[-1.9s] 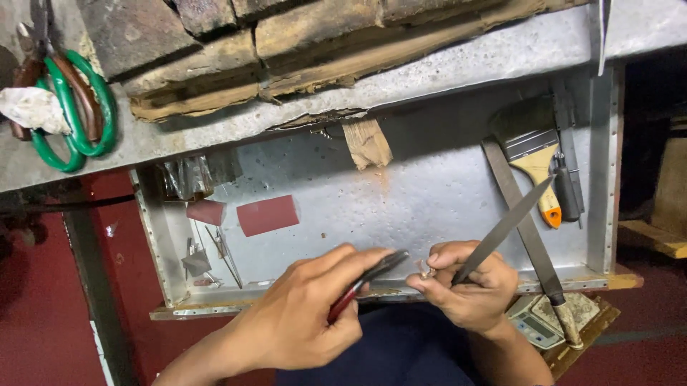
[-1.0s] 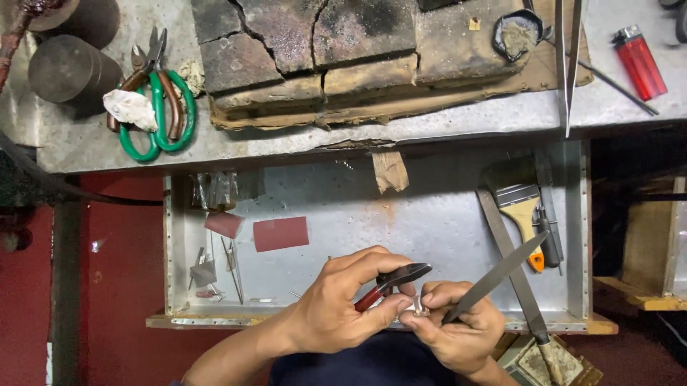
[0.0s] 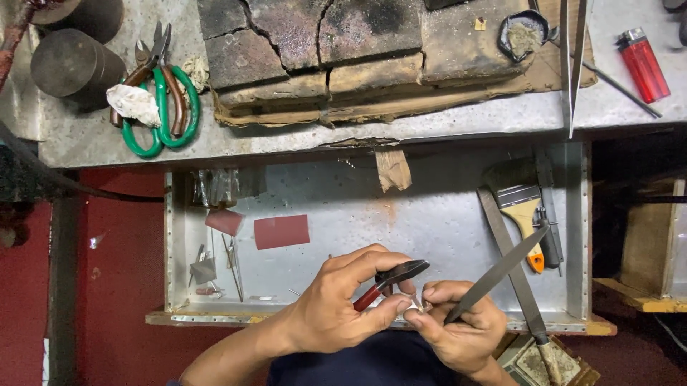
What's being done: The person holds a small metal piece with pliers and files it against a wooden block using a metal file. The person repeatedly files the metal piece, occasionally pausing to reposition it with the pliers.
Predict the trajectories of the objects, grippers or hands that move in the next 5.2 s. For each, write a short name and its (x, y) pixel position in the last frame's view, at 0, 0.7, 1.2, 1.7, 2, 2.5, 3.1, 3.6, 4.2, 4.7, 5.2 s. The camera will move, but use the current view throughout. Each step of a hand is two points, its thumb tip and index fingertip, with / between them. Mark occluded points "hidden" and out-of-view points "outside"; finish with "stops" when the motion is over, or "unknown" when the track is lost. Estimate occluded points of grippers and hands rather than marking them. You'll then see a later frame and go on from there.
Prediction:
red-handled pliers: (384, 281) (380, 285) (380, 283) (372, 283) (375, 303) (380, 298) (350, 200) stops
pointed metal file: (491, 278) (486, 273) (486, 272) (499, 266) (498, 261) (498, 260) (440, 235) (428, 224) (427, 227) (414, 208) (428, 224)
small silver metal piece: (415, 303) (420, 299) (421, 299) (432, 288) (433, 284) (434, 280) (395, 181) stops
left hand: (410, 302)/(416, 266) (407, 308)/(411, 267) (410, 304)/(411, 265) (371, 297)/(404, 260) (364, 319)/(410, 283) (368, 316)/(414, 283) (345, 213)/(385, 185) (348, 202)/(390, 184) stops
right hand: (410, 314)/(430, 296) (416, 307)/(429, 284) (415, 307)/(427, 283) (427, 293)/(440, 273) (428, 291)/(440, 270) (427, 287)/(438, 268) (447, 268)/(454, 245) (437, 252)/(437, 233) (443, 252)/(437, 235) (437, 237)/(424, 218) (446, 249)/(438, 232)

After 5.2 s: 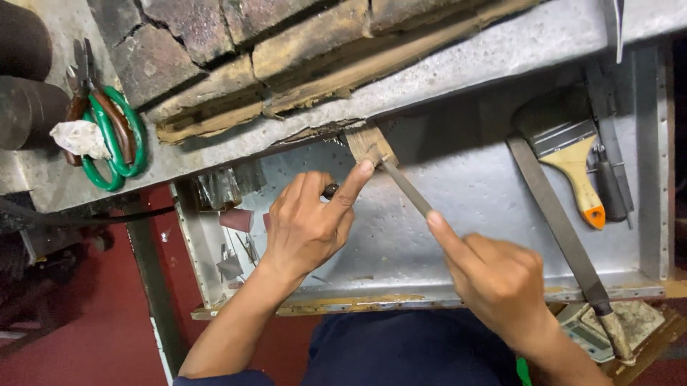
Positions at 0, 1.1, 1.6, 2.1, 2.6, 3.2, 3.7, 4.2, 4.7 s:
pointed metal file: (423, 207) (413, 200) (411, 198) (409, 198) (424, 210) (420, 206) (404, 193) (423, 212) (408, 197)
right hand: (450, 232)/(433, 216) (451, 228)/(424, 213) (453, 229)/(423, 211) (446, 229)/(420, 212) (458, 238)/(435, 221) (456, 235)/(430, 218) (441, 225)/(417, 206) (456, 238)/(435, 224) (445, 228)/(420, 208)

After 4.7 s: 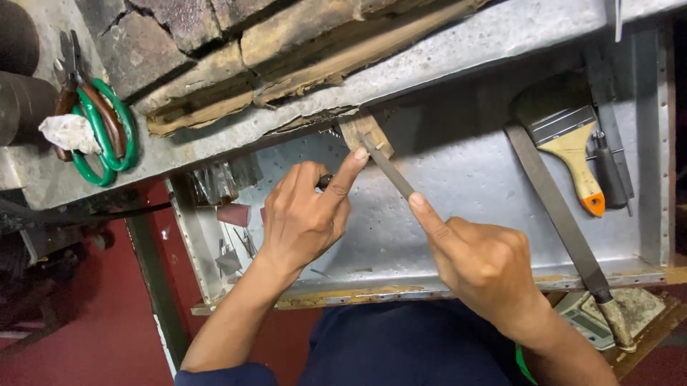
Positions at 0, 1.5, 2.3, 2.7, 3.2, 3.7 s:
pointed metal file: (405, 188) (401, 182) (420, 199) (408, 188) (413, 193) (400, 183)
right hand: (443, 218)/(417, 198) (438, 211)/(412, 193) (456, 224)/(430, 209) (454, 217)/(417, 199) (459, 218)/(424, 204) (445, 217)/(410, 196)

